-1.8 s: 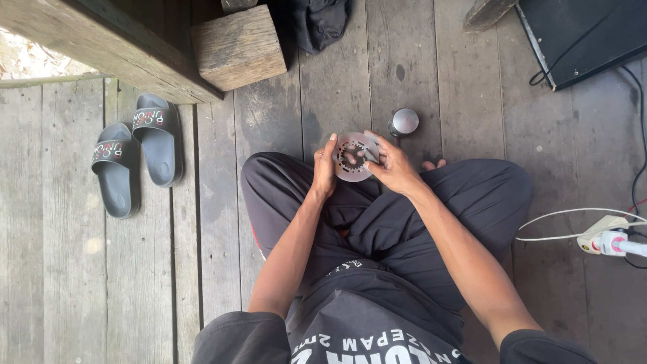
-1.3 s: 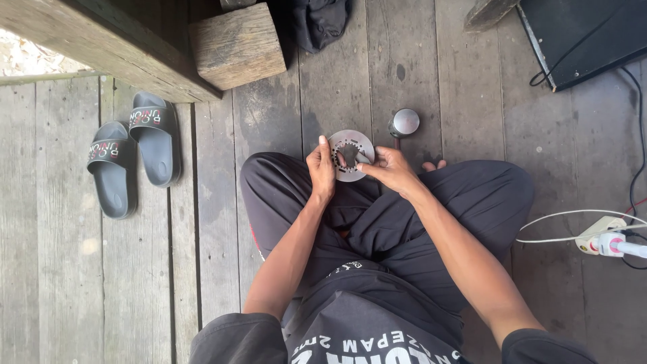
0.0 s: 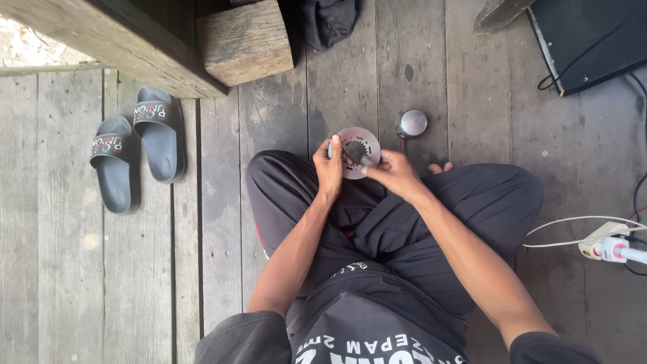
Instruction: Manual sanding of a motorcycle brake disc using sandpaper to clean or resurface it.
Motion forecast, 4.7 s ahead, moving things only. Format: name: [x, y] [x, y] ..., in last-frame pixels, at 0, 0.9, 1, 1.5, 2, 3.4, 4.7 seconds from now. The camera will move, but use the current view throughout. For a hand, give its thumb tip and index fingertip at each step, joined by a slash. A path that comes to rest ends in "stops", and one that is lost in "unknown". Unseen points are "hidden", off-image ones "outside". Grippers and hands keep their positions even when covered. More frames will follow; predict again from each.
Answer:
silver toothed metal disc: [355, 153] [360, 144] [360, 144] [370, 143] [371, 139] [365, 147] [362, 147]
small dark piece of sandpaper: [367, 162] [374, 151] [374, 153] [388, 144] [388, 143] [383, 147] [381, 153]
left hand: [336, 134]/[346, 152] [341, 140]/[352, 147] [339, 138]/[349, 143] [351, 151]/[362, 149] [350, 148]/[364, 149] [342, 145]/[357, 150] [338, 143]/[354, 143]
right hand: [360, 172]/[364, 163] [369, 157]/[373, 153] [368, 159]/[373, 154] [380, 148]/[382, 147] [380, 150]/[382, 144] [377, 152]/[375, 153] [373, 158]/[372, 159]

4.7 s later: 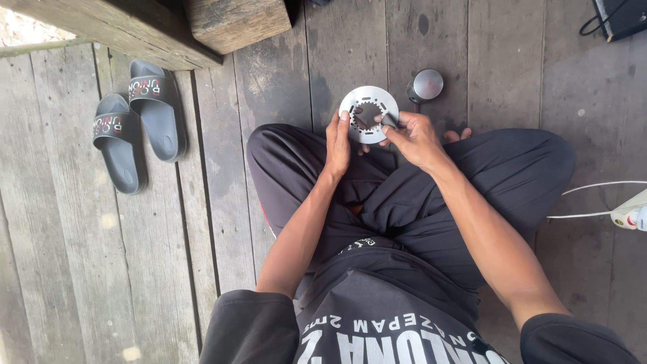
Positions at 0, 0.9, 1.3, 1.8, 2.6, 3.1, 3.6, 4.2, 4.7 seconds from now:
small dark piece of sandpaper: [389, 120] [397, 109] [398, 105] [393, 112] [408, 100] [399, 101] [393, 109] [393, 111] [403, 98]
left hand: [341, 111]/[359, 110] [365, 118]/[364, 118] [366, 119]/[365, 120] [364, 119]/[363, 119] [356, 112]/[363, 114] [346, 109]/[356, 112] [358, 115]/[361, 115] stops
right hand: [380, 126]/[379, 128] [385, 115]/[386, 128] [393, 111]/[393, 125] [386, 119]/[385, 116] [396, 95]/[393, 109] [389, 105]/[385, 110] [387, 116]/[389, 111] [386, 116]/[388, 117] [393, 101]/[388, 112]

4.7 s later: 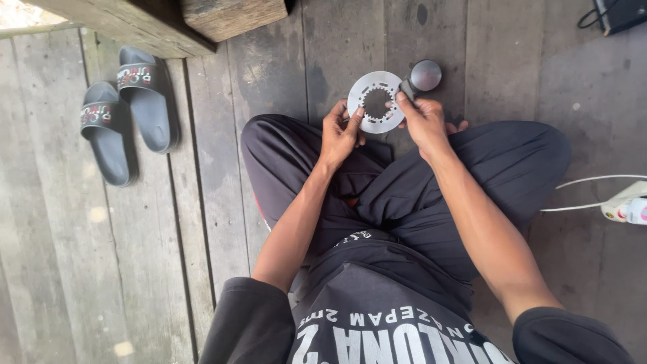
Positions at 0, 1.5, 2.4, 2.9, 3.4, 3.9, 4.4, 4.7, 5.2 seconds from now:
silver toothed metal disc: [377, 102] [363, 115] [364, 117] [375, 113] [383, 102] [378, 114] [373, 117] stops
small dark piece of sandpaper: [407, 91] [382, 119] [385, 115] [394, 107] [402, 105] [400, 101] [393, 117] [390, 121] [389, 125]
left hand: [360, 109]/[362, 108] [345, 94]/[354, 123] [348, 97]/[355, 123] unknown
right hand: [397, 94]/[392, 105] [375, 127]/[375, 123] [379, 123]/[381, 129] [389, 114]/[390, 124] [394, 109]/[395, 113] [394, 108]/[394, 121] [385, 125]/[386, 125] [385, 132]/[384, 127] [386, 134]/[382, 125]

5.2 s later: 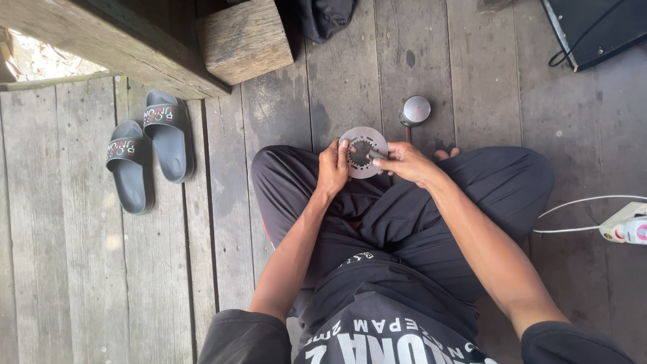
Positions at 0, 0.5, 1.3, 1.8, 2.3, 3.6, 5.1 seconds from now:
small dark piece of sandpaper: [377, 156] [384, 138] [377, 144] [378, 142] [378, 143] [374, 142] [382, 138]
left hand: [343, 142]/[352, 151] [345, 141]/[354, 152] [344, 142]/[353, 151] [341, 142]/[352, 152] [346, 143]/[355, 155] [335, 138]/[345, 151] [345, 126]/[349, 129]
right hand: [375, 163]/[372, 155] [377, 143]/[380, 161] [369, 152]/[373, 146] [371, 149]/[376, 141] [370, 148]/[373, 149] [370, 150]/[373, 145] [374, 146]/[377, 150]

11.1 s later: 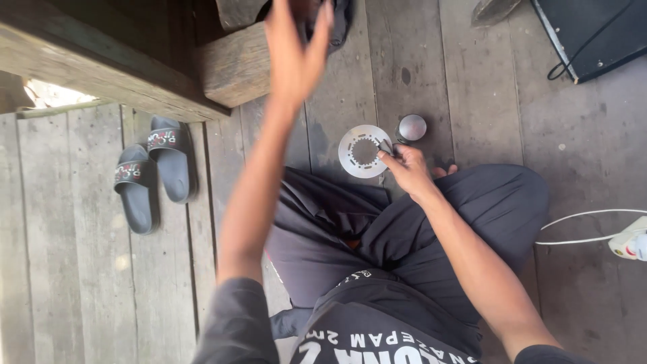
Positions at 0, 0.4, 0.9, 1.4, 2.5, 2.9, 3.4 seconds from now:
silver toothed metal disc: [365, 151] [357, 169] [363, 176] [359, 175] [355, 174] [356, 177] [361, 180]
small dark piece of sandpaper: [385, 148] [371, 169] [373, 174] [371, 176] [364, 181] [365, 177] [375, 161]
left hand: [330, 13]/outside [329, 157]/[351, 167] [340, 159]/[354, 175] [334, 160]/[349, 174] [326, 161]/[349, 169] [329, 163]/[348, 173] [338, 163]/[354, 176]
right hand: [383, 156]/[380, 153] [366, 175]/[374, 179] [369, 183]/[382, 165] [374, 185]/[377, 168] [365, 187]/[374, 168] [366, 183]/[373, 165] [373, 167]/[375, 157]

